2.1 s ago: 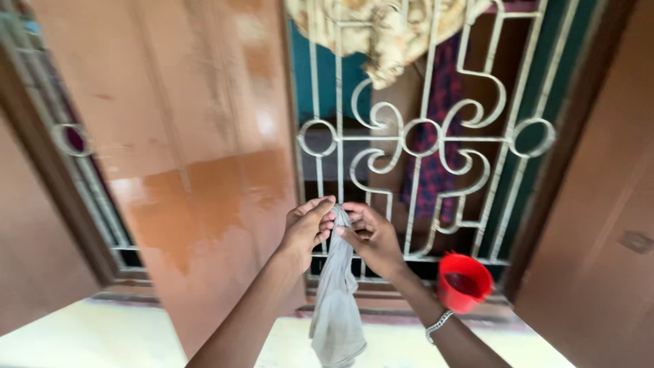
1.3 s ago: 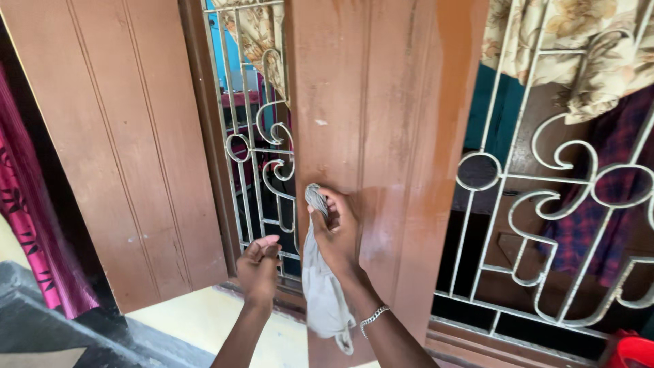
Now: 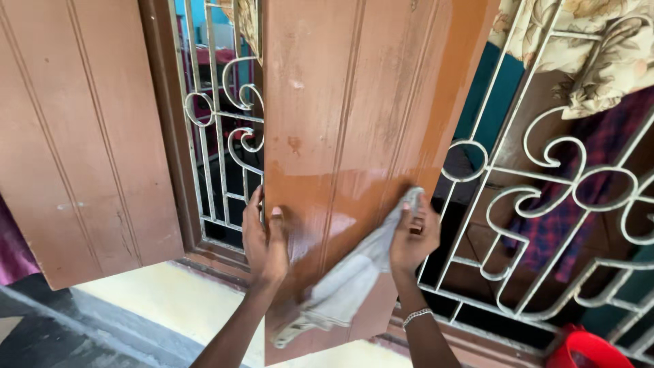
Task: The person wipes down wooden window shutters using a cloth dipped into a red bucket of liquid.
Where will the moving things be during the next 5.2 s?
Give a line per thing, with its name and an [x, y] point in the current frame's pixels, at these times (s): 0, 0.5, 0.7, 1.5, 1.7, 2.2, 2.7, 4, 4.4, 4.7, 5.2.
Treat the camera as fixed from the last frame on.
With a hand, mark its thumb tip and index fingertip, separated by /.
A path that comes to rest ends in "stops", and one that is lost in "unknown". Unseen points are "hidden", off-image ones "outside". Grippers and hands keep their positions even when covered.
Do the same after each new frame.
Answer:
grey cloth: [349, 278] [397, 271] [369, 283] [377, 284] [359, 280] [374, 275] [273, 279] [285, 268] [314, 274] [312, 312] [357, 264]
brown wooden window shutter: [358, 158] [358, 151] [360, 152] [353, 149] [352, 145] [345, 141] [341, 143] [339, 144] [337, 146] [335, 137] [330, 146]
left hand: [278, 207]/[261, 186] [273, 203]/[268, 203] [273, 203]/[267, 203] [264, 198]/[263, 205] [262, 187]/[264, 196] [279, 157]/[241, 121] [278, 165]/[239, 124] [271, 168]/[236, 129] [271, 167]/[236, 125] [270, 165]/[232, 123] [265, 171]/[231, 133]
right hand: [402, 207]/[414, 195] [391, 209]/[397, 190] [386, 207]/[388, 194] [378, 215]/[381, 210] [386, 198]/[389, 186] [379, 212]/[381, 201] [318, 198]/[323, 185] [317, 182]/[323, 175] [324, 198]/[327, 188] [330, 247]/[329, 239] [424, 199]/[423, 197]

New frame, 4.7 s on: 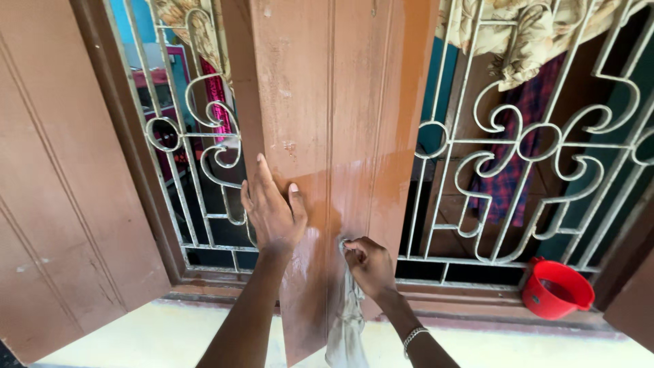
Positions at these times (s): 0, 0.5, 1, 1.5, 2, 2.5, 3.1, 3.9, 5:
grey cloth: [346, 312] [377, 260] [417, 252] [398, 258] [425, 265] [382, 253] [398, 261] [397, 264] [382, 271]
brown wooden window shutter: [342, 153] [347, 159] [364, 155] [367, 157] stops
left hand: [294, 187]/[257, 156] [290, 193]/[256, 165] [292, 194]/[257, 167] [295, 192]/[258, 166] [298, 191]/[264, 163] stops
right hand: [349, 251]/[346, 244] [421, 193]/[420, 191] [420, 184]/[422, 176] [418, 190]/[423, 178] [429, 219]/[426, 206] [413, 202]/[404, 192] [403, 199]/[395, 207] [384, 212]/[390, 204] [383, 218]/[386, 207]

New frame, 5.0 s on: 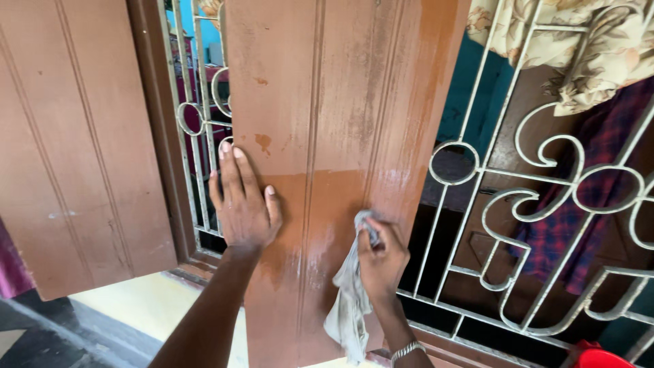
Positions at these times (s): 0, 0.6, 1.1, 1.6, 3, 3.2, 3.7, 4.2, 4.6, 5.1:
grey cloth: [350, 291] [338, 308] [335, 308] [362, 266] [337, 278] [313, 267] [311, 213] [343, 219] [401, 222] [414, 243]
brown wooden window shutter: [332, 158] [320, 155] [317, 147] [324, 141] [316, 172] stops
left hand: [266, 186]/[231, 150] [264, 204]/[277, 167] [282, 214]/[295, 181] [282, 212]/[295, 182] [309, 316]/[299, 315] [282, 291]/[271, 280] [289, 197]/[274, 168] [326, 227]/[313, 207] [387, 205]/[389, 182] [394, 224]/[395, 211]
right hand: [365, 232]/[369, 220] [356, 249]/[358, 237] [341, 235]/[341, 215] [401, 204]/[406, 203] [388, 244]/[389, 239] [391, 235]/[398, 235] [380, 195]/[388, 196] [401, 192]/[411, 192] [457, 203]/[467, 206] [463, 222]/[473, 224]

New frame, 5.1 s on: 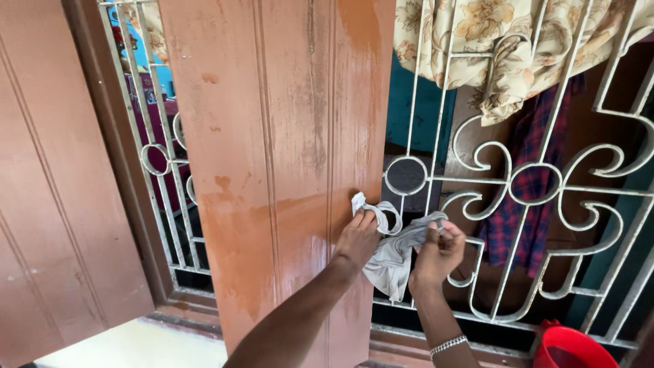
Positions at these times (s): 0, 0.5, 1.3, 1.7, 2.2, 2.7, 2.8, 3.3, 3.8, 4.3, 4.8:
grey cloth: [393, 250] [324, 286] [320, 324] [392, 298] [401, 347] [339, 316] [325, 328] outside [219, 366] [299, 329] [227, 337]
left hand: [373, 234]/[372, 222] [292, 280]/[285, 271] [284, 300]/[287, 281] [366, 278]/[373, 268] [375, 345]/[371, 342] [215, 335]/[231, 327] [183, 336]/[199, 326] [171, 274]/[185, 266] [203, 287]/[215, 279] [215, 309]/[225, 303] [211, 309]/[214, 318]
right hand: [434, 225]/[443, 225] [374, 261]/[381, 258] [361, 295]/[368, 288] [428, 285]/[433, 282] [432, 312]/[436, 310] [346, 260]/[352, 254] [337, 246]/[342, 240] [218, 280]/[217, 268] [250, 308]/[251, 300] [304, 292]/[316, 284] [222, 331]/[229, 316]

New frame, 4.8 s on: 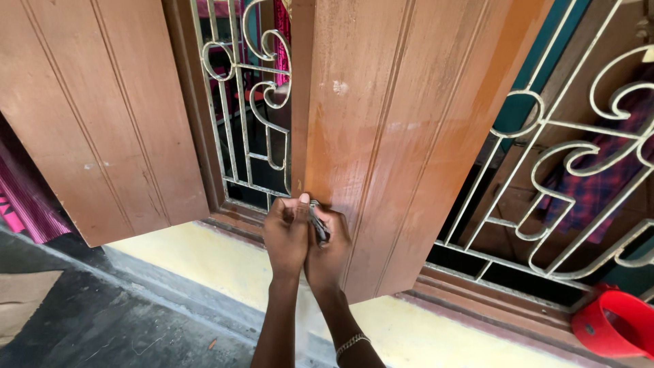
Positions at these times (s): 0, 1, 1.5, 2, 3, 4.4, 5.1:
grey cloth: [318, 225] [457, 265] [407, 243] [436, 224] [407, 260] [375, 254] [389, 265]
left hand: [305, 199]/[305, 207] [360, 191]/[365, 189] [386, 187]/[390, 183] [375, 178]/[380, 169] [334, 215]/[338, 210] [268, 230]/[278, 220] [259, 252]/[268, 242]
right hand: [314, 219]/[321, 208] [442, 190]/[454, 187] [425, 167]/[434, 160] [486, 159]/[498, 150] [451, 179]/[461, 174] [426, 176]/[434, 166] [415, 187]/[419, 179]

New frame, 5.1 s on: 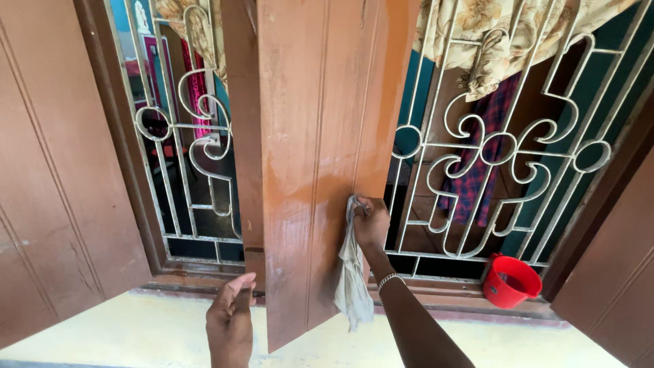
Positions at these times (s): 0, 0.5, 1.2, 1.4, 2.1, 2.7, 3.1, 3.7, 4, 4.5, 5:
grey cloth: [352, 274] [345, 287] [356, 280] [358, 290] [335, 255] [320, 301] [306, 314] [263, 283] [276, 313] [283, 295] [362, 270]
brown wooden window shutter: [330, 153] [321, 150] [330, 146] [333, 148] [346, 149] [340, 151] [336, 149] [319, 155] [319, 155] [336, 152] [337, 152]
left hand: [245, 286]/[250, 277] [225, 174]/[247, 178] [254, 178]/[251, 182] [253, 173]/[260, 185] [267, 177]/[270, 183] [262, 181]/[267, 191] [262, 174]/[281, 194] [243, 197]/[262, 196] [251, 248]/[265, 245] [278, 307]/[279, 302] [290, 281]/[287, 285]
right hand: [357, 208]/[359, 201] [355, 234]/[353, 227] [362, 234]/[359, 227] [362, 249]/[359, 240] [337, 204]/[339, 200] [324, 252]/[324, 250] [318, 271]/[321, 265] [278, 221]/[281, 212] [284, 272]/[283, 264] [294, 268]/[293, 262] [370, 231]/[374, 225]

